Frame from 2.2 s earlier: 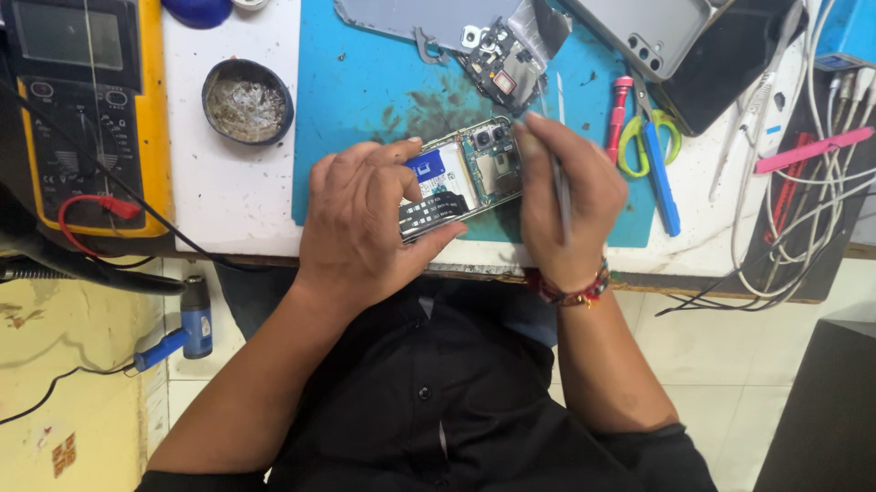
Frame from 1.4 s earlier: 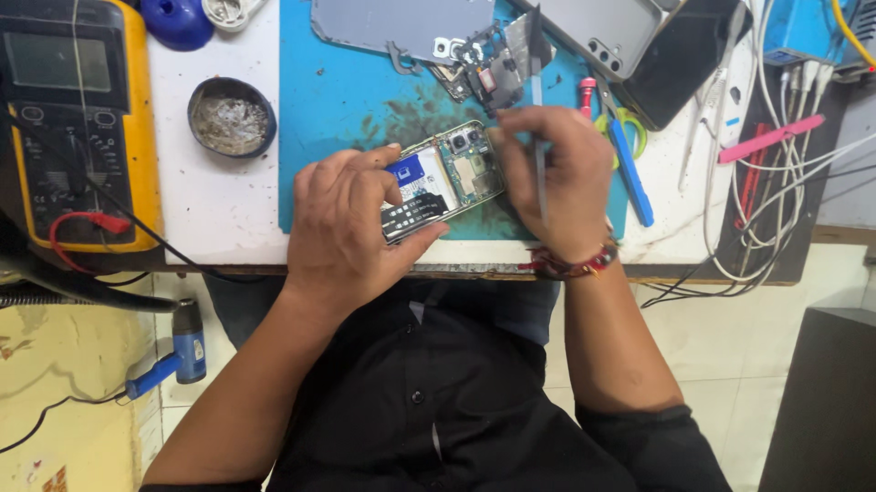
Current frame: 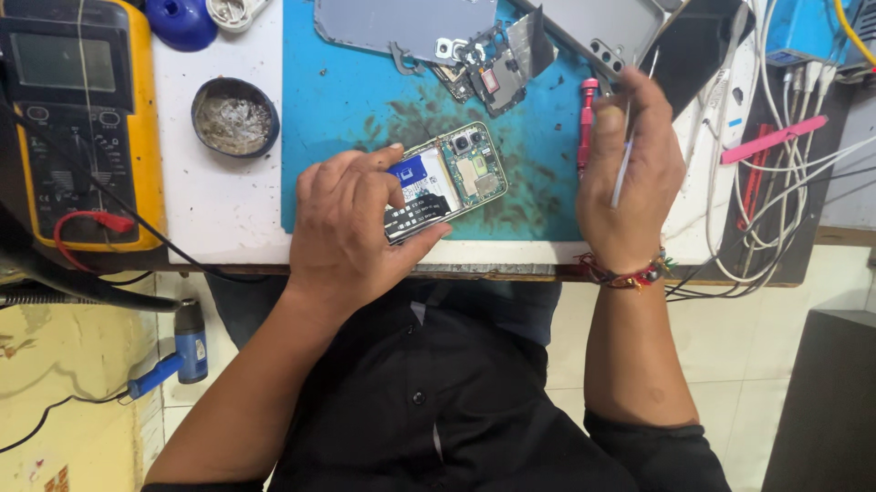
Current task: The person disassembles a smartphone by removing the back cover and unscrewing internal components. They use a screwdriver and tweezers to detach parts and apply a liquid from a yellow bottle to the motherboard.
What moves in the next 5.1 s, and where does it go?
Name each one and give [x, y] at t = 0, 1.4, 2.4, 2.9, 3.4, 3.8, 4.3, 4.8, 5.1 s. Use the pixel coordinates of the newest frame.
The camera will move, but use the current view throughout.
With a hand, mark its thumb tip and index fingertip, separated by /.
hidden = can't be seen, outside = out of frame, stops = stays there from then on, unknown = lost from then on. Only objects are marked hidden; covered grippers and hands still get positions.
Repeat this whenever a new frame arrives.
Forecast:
opened smartphone body: [418, 189] [436, 183] [439, 181] [445, 179] [426, 184] [433, 182] [435, 189] stops
metal tweezers: [631, 137] [572, 233] [581, 212] [592, 178] [584, 170] stops
yellow nozzle bottle: hidden hidden hidden hidden hidden hidden hidden outside [311, 29]
left hand: [440, 231]/[392, 199] [466, 222]/[467, 173] [462, 222]/[456, 177] [471, 218]/[437, 138] [460, 229]/[441, 149] [462, 225]/[430, 145] [349, 21]/outside outside [330, 93]/[290, 42]
right hand: [609, 116]/[637, 84] [534, 205]/[544, 188] [551, 184]/[569, 164] [581, 185]/[590, 177] [529, 204]/[543, 186] [523, 225]/[519, 208] [521, 227]/[526, 215] [528, 231]/[534, 222] [529, 228]/[535, 222]

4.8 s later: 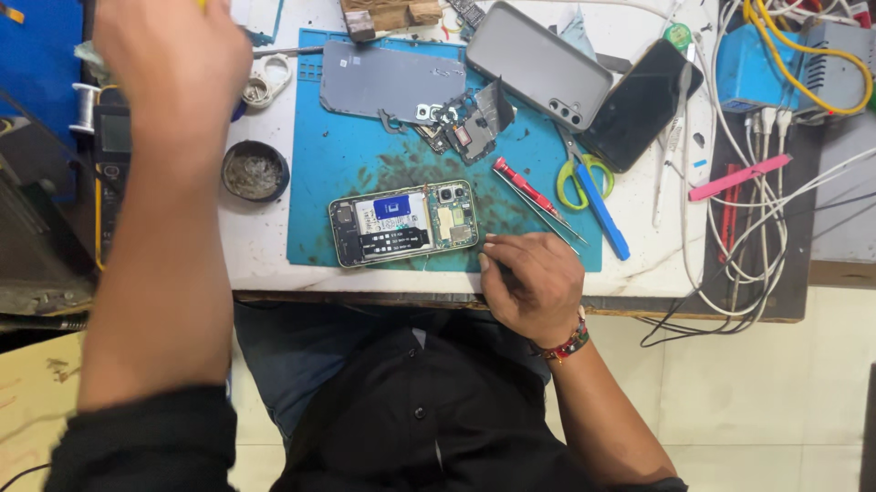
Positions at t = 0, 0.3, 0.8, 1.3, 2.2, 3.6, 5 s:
opened smartphone body: [404, 223] [404, 223] [404, 223] [404, 223] [406, 238] [403, 247] [404, 229]
yellow nozzle bottle: [203, 5] [292, 98] [327, 148] [549, 238] [546, 239] [543, 242] [666, 202]
left hand: outside [308, 144]/[278, 108] [346, 190]/[317, 154] [423, 266]/[384, 184] [405, 285]/[348, 241] [401, 289]/[347, 249] [405, 267]/[353, 242]
right hand: [489, 255]/[490, 247] [489, 253]/[491, 247] [486, 253]/[490, 244] [532, 255]/[563, 215] [561, 255]/[560, 220] [558, 248]/[549, 227] [584, 233]/[603, 221]

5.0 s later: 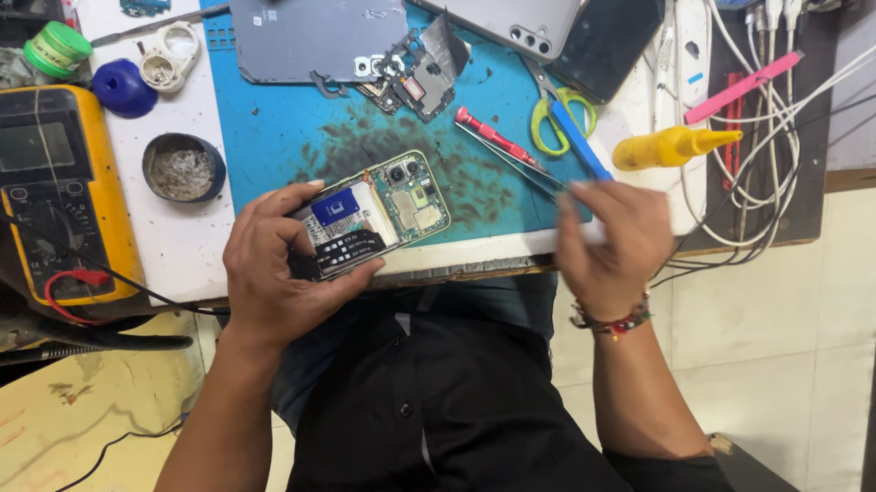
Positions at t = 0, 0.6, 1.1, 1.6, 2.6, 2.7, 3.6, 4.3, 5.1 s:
opened smartphone body: [363, 216] [357, 216] [358, 219] [356, 230] [359, 233] [361, 232] [359, 222] [359, 211] [348, 214]
blue utility knife: [584, 149] [563, 144] [516, 179] [540, 262] [535, 257] [534, 257] [525, 238] [500, 263] [529, 220]
left hand: [373, 257]/[302, 243] [374, 260]/[294, 248] [377, 264]/[293, 251] [367, 288]/[285, 257] [372, 284]/[292, 268] [374, 280]/[291, 266] [372, 272]/[288, 259] [377, 254]/[296, 251] [366, 257]/[299, 238]
right hand: [574, 192]/[593, 177] [564, 165]/[582, 145] [534, 193]/[539, 172] [524, 243]/[498, 232] [500, 242]/[473, 224] [499, 242]/[472, 225] [511, 218]/[470, 208] [455, 227]/[452, 197] [490, 200]/[485, 180]

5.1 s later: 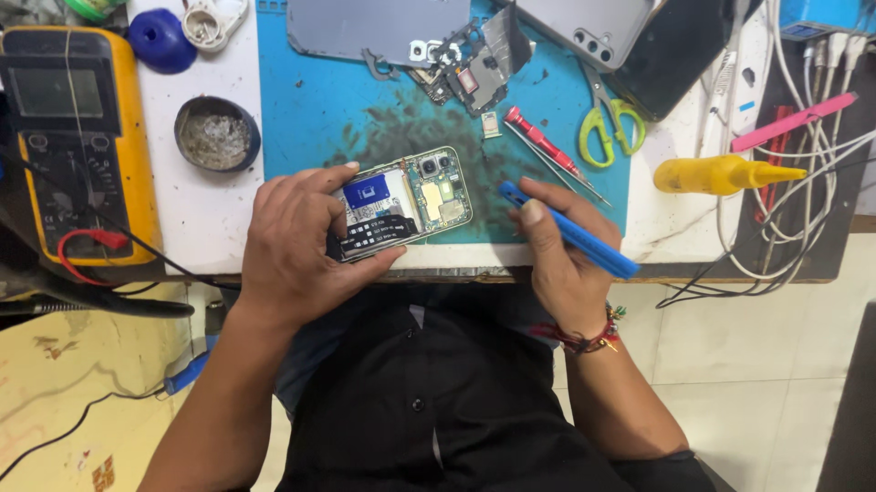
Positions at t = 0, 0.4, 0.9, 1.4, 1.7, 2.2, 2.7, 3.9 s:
opened smartphone body: [387, 202] [394, 202] [393, 207] [393, 206] [394, 210] [392, 208] [348, 161] [339, 172]
blue utility knife: [568, 230] [484, 279] [462, 283] [458, 280] [504, 330] [551, 214] [599, 218] [531, 347]
green phone motherboard: [439, 190] [439, 190] [439, 190] [411, 171] [412, 176] [464, 148] [499, 166] [418, 248]
left hand: [397, 248]/[335, 222] [411, 247]/[355, 203] [417, 254]/[372, 196] [416, 253]/[395, 187] [419, 253]/[398, 183] [420, 251]/[362, 169] [384, 199]/[316, 136] [457, 293]/[421, 191]
right hand: [532, 205]/[526, 185] [455, 256]/[456, 231] [439, 263]/[432, 237] [447, 259]/[431, 239] [455, 254]/[456, 224] [502, 177]/[506, 167] [546, 201]/[522, 192] [508, 287]/[536, 254]

